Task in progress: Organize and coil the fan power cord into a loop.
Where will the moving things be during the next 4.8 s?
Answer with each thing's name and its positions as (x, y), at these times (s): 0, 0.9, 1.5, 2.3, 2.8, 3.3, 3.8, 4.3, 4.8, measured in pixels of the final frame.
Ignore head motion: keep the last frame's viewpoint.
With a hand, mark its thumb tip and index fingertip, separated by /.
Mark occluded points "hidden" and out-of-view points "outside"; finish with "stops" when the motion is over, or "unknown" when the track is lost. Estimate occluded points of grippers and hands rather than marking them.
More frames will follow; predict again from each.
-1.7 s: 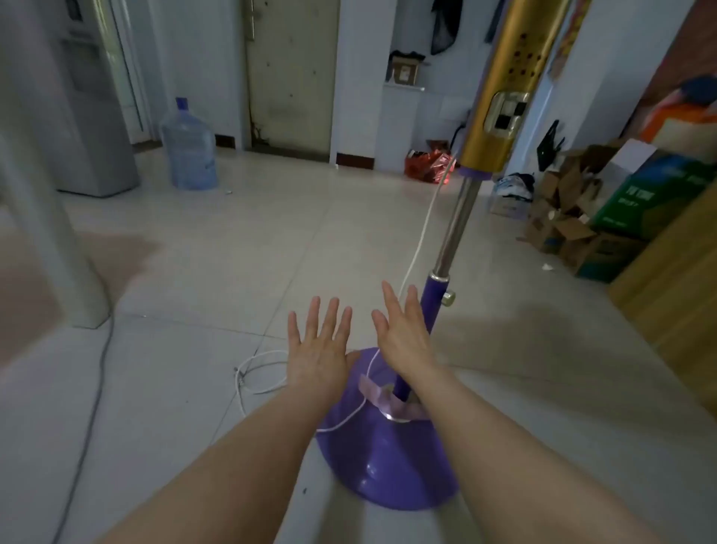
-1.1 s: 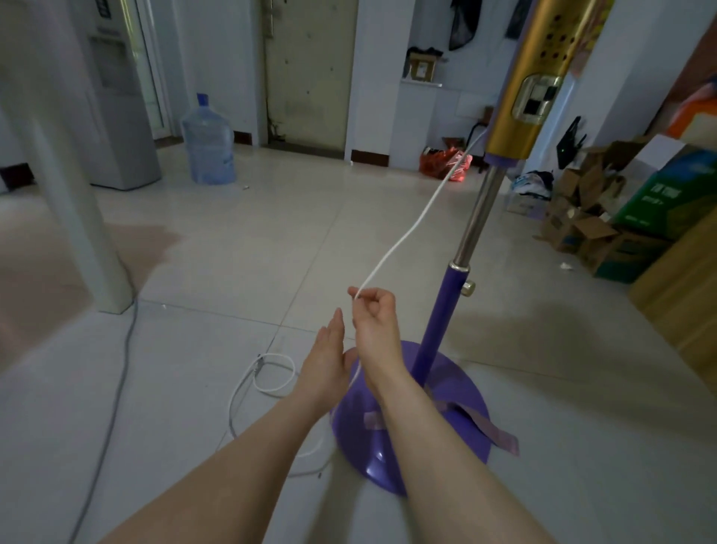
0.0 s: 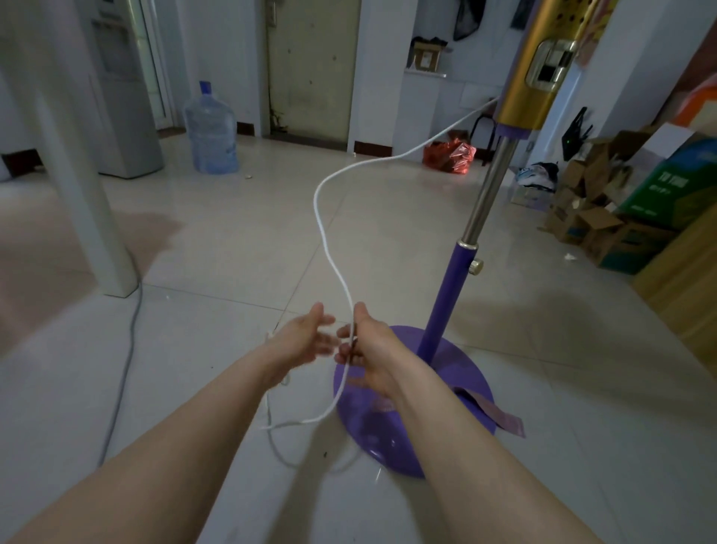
white power cord: (352, 320) (276, 302) (327, 285) (349, 286) (333, 263) (327, 259) (369, 302) (355, 264) (295, 271)
left hand: (330, 314)/(342, 327) (280, 311)/(294, 305) (335, 273)/(341, 285) (319, 271)/(329, 275) (324, 272)/(342, 283) (309, 257)/(322, 273) (365, 296)/(387, 325) (321, 231)/(325, 273) (261, 205)/(269, 219)
right hand: (358, 307)/(336, 335) (367, 332)/(361, 331) (332, 341)/(326, 355) (401, 289)/(390, 295) (341, 299)/(370, 259) (322, 315)/(327, 332) (369, 280)/(362, 290) (359, 274)/(338, 292) (305, 301)/(307, 311)

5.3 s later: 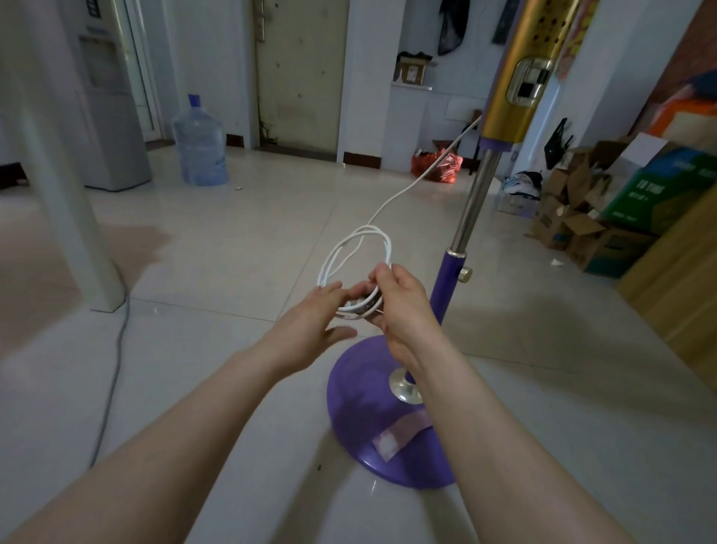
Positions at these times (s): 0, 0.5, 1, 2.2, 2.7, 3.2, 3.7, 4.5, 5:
white power cord: (354, 271) (339, 289) (341, 257) (411, 197) (399, 181) (439, 150) (449, 149) (428, 204) (428, 223)
left hand: (356, 332)/(358, 291) (326, 254)/(335, 280) (314, 219)/(345, 228) (377, 156)/(391, 179) (376, 133)/(405, 147) (421, 135)/(454, 198) (420, 123)/(429, 131) (420, 156)/(422, 175) (427, 180)/(426, 198)
right hand: (377, 268)/(367, 280) (360, 261)/(359, 248) (338, 270)/(342, 286) (383, 243)/(389, 204) (391, 209)/(392, 225) (432, 165)/(413, 187) (492, 146)/(467, 150) (440, 240)/(427, 238) (415, 341)/(411, 339)

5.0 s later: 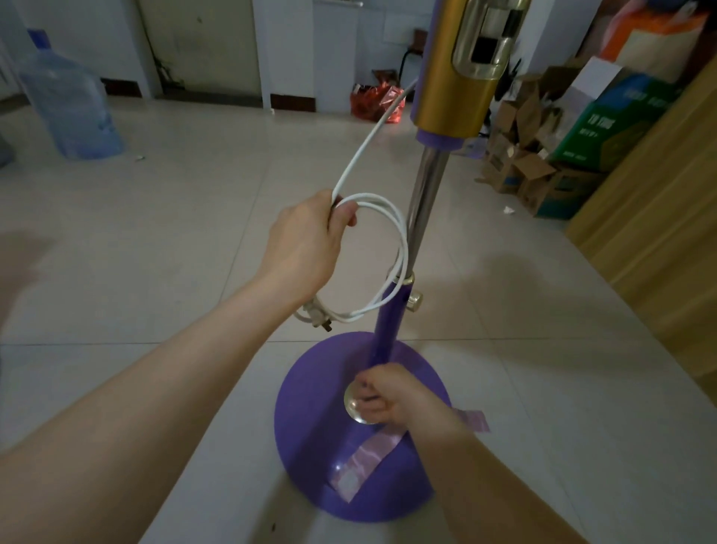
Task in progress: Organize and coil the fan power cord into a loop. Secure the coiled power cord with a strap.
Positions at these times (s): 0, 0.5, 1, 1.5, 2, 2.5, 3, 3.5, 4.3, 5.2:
white power cord: (356, 258) (371, 271) (375, 275) (378, 277) (336, 220) (304, 148) (289, 176) (298, 174) (287, 163) (301, 182)
pink satin strap: (394, 434) (394, 434) (389, 421) (382, 407) (214, 335) (269, 263) (268, 96) hidden (245, 38) (222, 25)
left hand: (347, 195)/(349, 218) (368, 209)/(369, 232) (374, 213)/(373, 235) (377, 213)/(376, 236) (318, 140)/(330, 172) (294, 49)/(298, 92) (313, 138)/(310, 48) (283, 90)/(308, 76) (256, 90)/(283, 83) (260, 112)/(284, 147)
right hand: (362, 383)/(357, 385) (369, 404)/(379, 387) (368, 412)/(373, 407) (364, 408)/(364, 398) (329, 290)/(312, 279) (379, 232)/(374, 212) (346, 106)/(342, 88) (322, 216)/(329, 222) (346, 230)/(335, 237) (337, 111)/(324, 136)

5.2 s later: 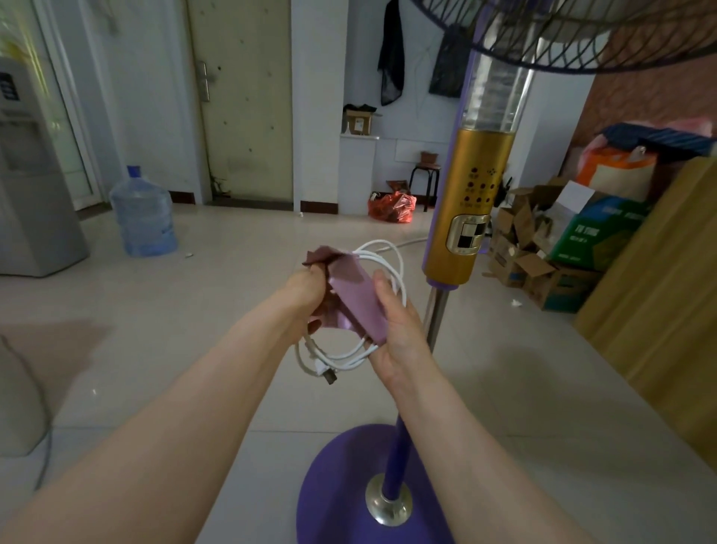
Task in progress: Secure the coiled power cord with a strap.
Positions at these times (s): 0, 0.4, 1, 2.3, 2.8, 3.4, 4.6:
white power cord: (350, 312) (346, 303) (336, 300) (341, 313) (339, 319) (327, 346) (344, 322)
pink satin strap: (352, 296) (350, 285) (337, 284) (327, 300) (330, 295) (334, 325) (349, 322)
left hand: (325, 268)/(339, 289) (333, 272)/(345, 296) (305, 256)/(313, 252) (307, 265)/(316, 255) (304, 252)/(315, 243) (325, 280)/(307, 265) (345, 278)/(344, 297)
right hand: (377, 274)/(365, 279) (369, 260)/(361, 258) (354, 255)/(329, 256) (335, 285)/(338, 285) (336, 299)/(342, 311) (349, 327)/(345, 306) (329, 361)/(322, 357)

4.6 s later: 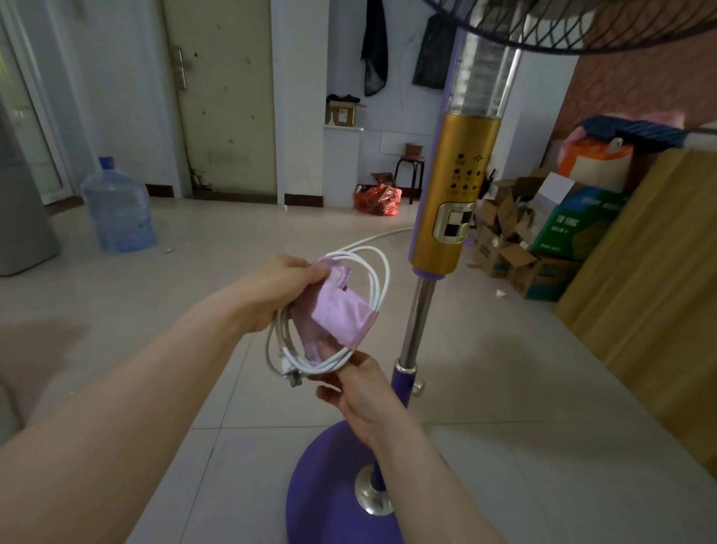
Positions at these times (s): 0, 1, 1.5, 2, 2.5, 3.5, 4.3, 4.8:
white power cord: (329, 314) (327, 316) (335, 305) (328, 323) (329, 326) (332, 336) (334, 340) (339, 341)
pink satin strap: (334, 314) (338, 299) (336, 286) (351, 309) (343, 301) (347, 328) (348, 319) (344, 326)
left hand: (330, 269)/(328, 289) (340, 268)/(338, 283) (358, 283)/(348, 279) (342, 314)/(358, 291) (354, 327)/(364, 311) (347, 293)/(365, 291) (353, 303)/(355, 304) (344, 313)/(349, 313)
right hand: (314, 355)/(308, 351) (365, 309)/(359, 321) (348, 301)/(333, 298) (374, 307)/(361, 315) (344, 288)/(339, 296) (379, 341)/(372, 330) (353, 301)/(381, 286) (356, 332)/(355, 323)

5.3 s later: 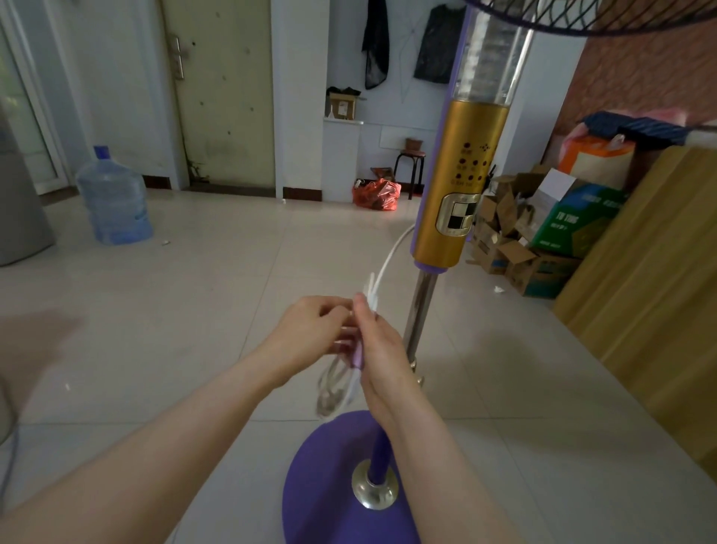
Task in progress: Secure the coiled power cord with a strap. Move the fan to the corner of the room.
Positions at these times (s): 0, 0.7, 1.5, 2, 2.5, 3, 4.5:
white power cord: (350, 350) (334, 348) (346, 346) (382, 326) (393, 315) (393, 315) outside
pink satin strap: (356, 350) (339, 333) (352, 332) (384, 327) (390, 317) hidden hidden
purple and gold pedestal fan: (426, 284) (426, 284) (426, 284) (426, 284) (426, 284) (426, 279) outside
left hand: (346, 312)/(367, 314) (319, 313)/(327, 315) (323, 325)/(313, 301) (381, 360)/(381, 340) (446, 339)/(429, 306) (443, 289)/(420, 279) outside
right hand: (353, 303)/(341, 310) (349, 323)/(348, 319) (359, 348)/(356, 319) (376, 396)/(379, 358) (432, 235)/(501, 201) (409, 169)/(471, 154) outside

